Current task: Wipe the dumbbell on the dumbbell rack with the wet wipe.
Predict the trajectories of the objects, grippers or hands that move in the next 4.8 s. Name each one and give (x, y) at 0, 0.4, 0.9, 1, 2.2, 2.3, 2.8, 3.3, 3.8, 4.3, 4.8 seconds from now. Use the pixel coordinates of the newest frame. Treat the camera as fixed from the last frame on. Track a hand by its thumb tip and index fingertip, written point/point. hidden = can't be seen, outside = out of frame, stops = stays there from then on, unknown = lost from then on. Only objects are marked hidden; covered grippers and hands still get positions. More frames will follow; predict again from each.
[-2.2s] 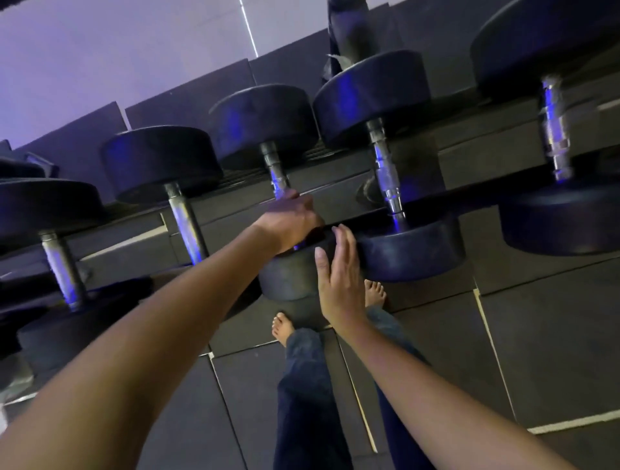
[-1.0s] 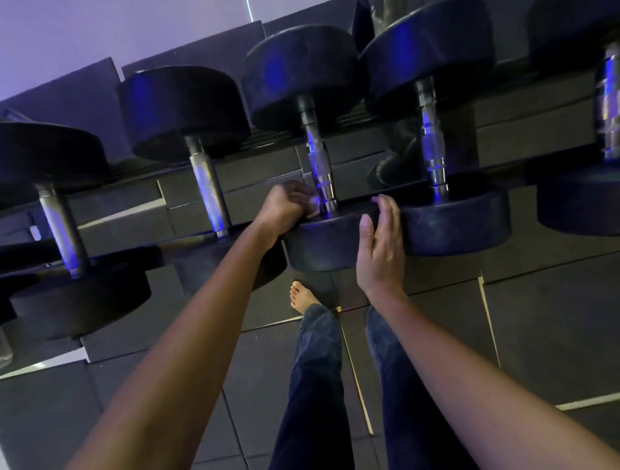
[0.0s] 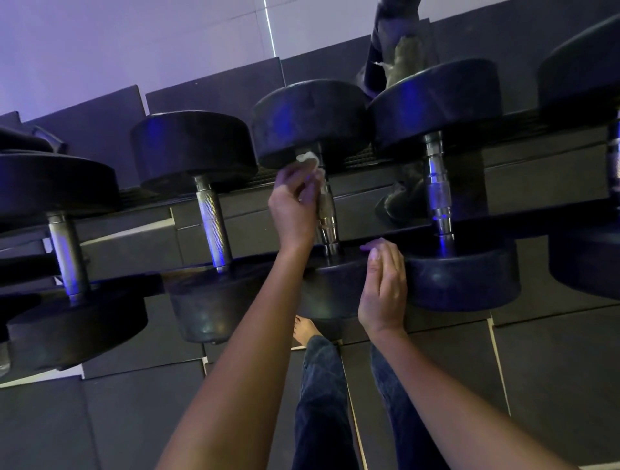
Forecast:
small white wet wipe: (309, 159) (331, 157) (298, 165) (303, 178) (331, 174) (337, 200) (335, 214) (315, 184) (311, 190) (327, 173) (332, 189)
left hand: (315, 175)/(313, 164) (332, 184)/(337, 170) (305, 176)/(304, 171) (306, 191)/(306, 186) (335, 186)/(331, 189) (343, 212)/(332, 217) (329, 222)/(335, 220) (317, 199)/(319, 194) (307, 186)/(321, 190) (336, 210)/(336, 201) (339, 233)/(340, 228)

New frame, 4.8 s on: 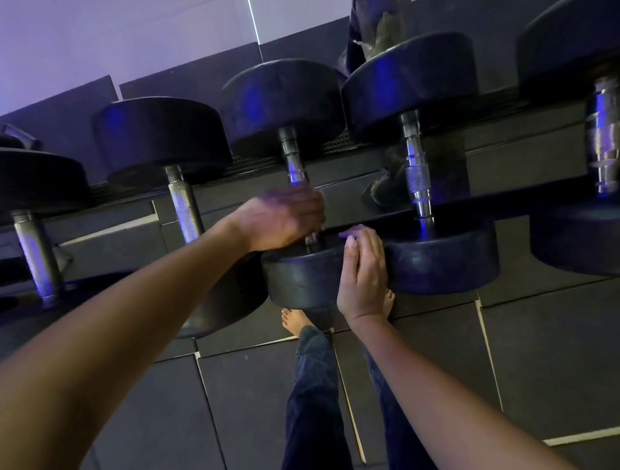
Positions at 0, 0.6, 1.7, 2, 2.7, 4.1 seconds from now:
small white wet wipe: (309, 176) (315, 196) (287, 172) (299, 214) (413, 210) (411, 222)
left hand: (318, 221)/(320, 215) (311, 201)/(315, 202) (289, 177)/(295, 189) (307, 213)/(301, 216) (412, 209)/(410, 205) (407, 227)/(418, 225)
right hand: (355, 238)/(341, 241) (355, 237)/(342, 240) (356, 236)/(343, 239) (348, 235)/(344, 236) (472, 240)/(481, 221) (501, 209)/(475, 210)

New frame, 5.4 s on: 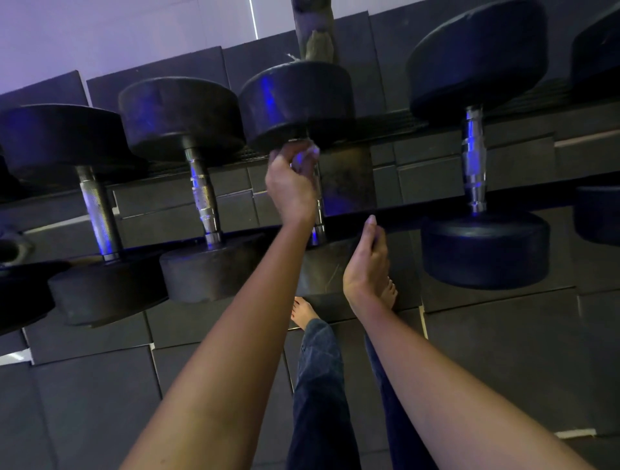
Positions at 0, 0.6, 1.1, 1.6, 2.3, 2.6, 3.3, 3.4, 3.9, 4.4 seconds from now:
small white wet wipe: (310, 154) (293, 152) (301, 142) (292, 151) (320, 199) (320, 174) (305, 179) (303, 179) (300, 202) (326, 174)
left hand: (308, 150)/(307, 147) (297, 165)/(296, 157) (320, 169)/(321, 162) (291, 155)/(292, 152) (323, 202)/(317, 197) (320, 174)/(320, 169) (308, 179)/(300, 168) (302, 181)/(310, 182) (298, 195)/(307, 192) (321, 202)/(323, 192)

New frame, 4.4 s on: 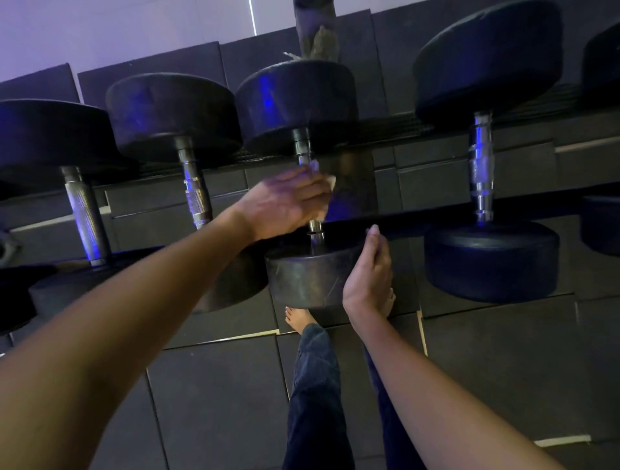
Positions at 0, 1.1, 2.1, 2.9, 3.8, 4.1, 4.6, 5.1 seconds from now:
small white wet wipe: (326, 179) (311, 181) (308, 185) (338, 228) hidden hidden hidden (465, 209)
left hand: (321, 209)/(324, 197) (316, 183)/(312, 173) (296, 170)/(314, 180) (338, 214)/(326, 213) (506, 211)/(491, 219) (487, 214)/(492, 218) (460, 210)/(455, 202) (469, 216)/(463, 209)
right hand: (380, 231)/(368, 228) (379, 231)/(367, 227) (381, 233)/(367, 229) (407, 258)/(389, 259) (537, 220)/(517, 218) (535, 221)/(516, 217) (551, 213)/(522, 215) (554, 211)/(523, 217)

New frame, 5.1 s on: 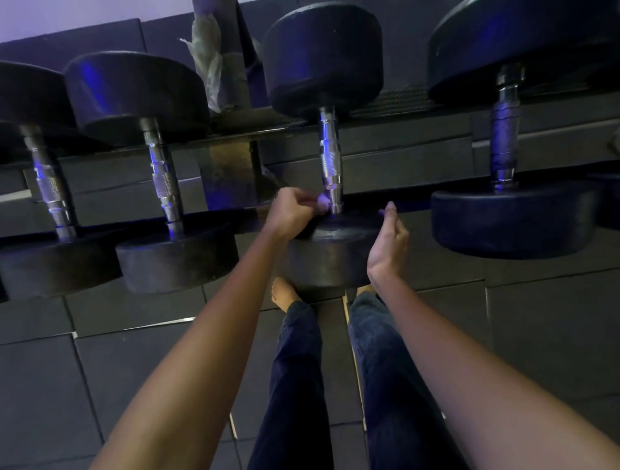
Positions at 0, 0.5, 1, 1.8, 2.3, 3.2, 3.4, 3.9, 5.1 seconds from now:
small white wet wipe: (323, 203) (328, 121) (319, 125) (335, 125) (325, 178) (346, 180) (344, 143) (334, 141) (328, 140)
left hand: (323, 209)/(323, 202) (330, 120)/(326, 122) (317, 130)/(319, 129) (339, 127)/(327, 119) (330, 187)/(323, 182) (351, 186)/(343, 183) (353, 147)/(347, 147) (336, 140)/(327, 140) (327, 138)/(321, 138)

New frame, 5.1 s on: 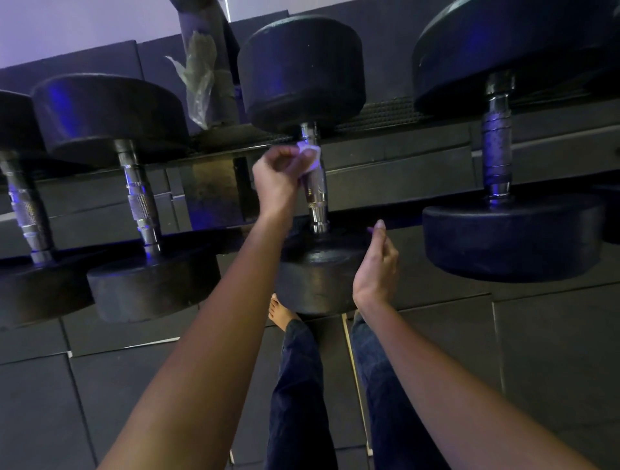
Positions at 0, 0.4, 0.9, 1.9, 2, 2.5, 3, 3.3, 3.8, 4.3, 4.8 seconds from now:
small white wet wipe: (309, 156) (325, 185) (317, 185) (303, 186) (302, 169) (306, 210) (392, 240) (470, 229) (535, 160) (509, 179) (490, 193)
left hand: (308, 154)/(301, 154) (332, 178)/(330, 171) (336, 208)/(329, 201) (303, 183)/(313, 200) (302, 164)/(317, 175) (308, 205)/(311, 207) (392, 215)/(380, 213) (473, 201)/(458, 202) (539, 151)/(545, 148) (503, 183)/(500, 189) (474, 194)/(491, 194)
right hand: (385, 224)/(368, 226) (385, 224)/(370, 224) (385, 224)/(371, 225) (385, 224)/(370, 225) (385, 225)/(370, 225) (379, 226)/(371, 225) (463, 256)/(432, 257) (582, 209)/(562, 195) (580, 190)/(564, 182) (605, 192)/(558, 195) (567, 215)/(545, 203)

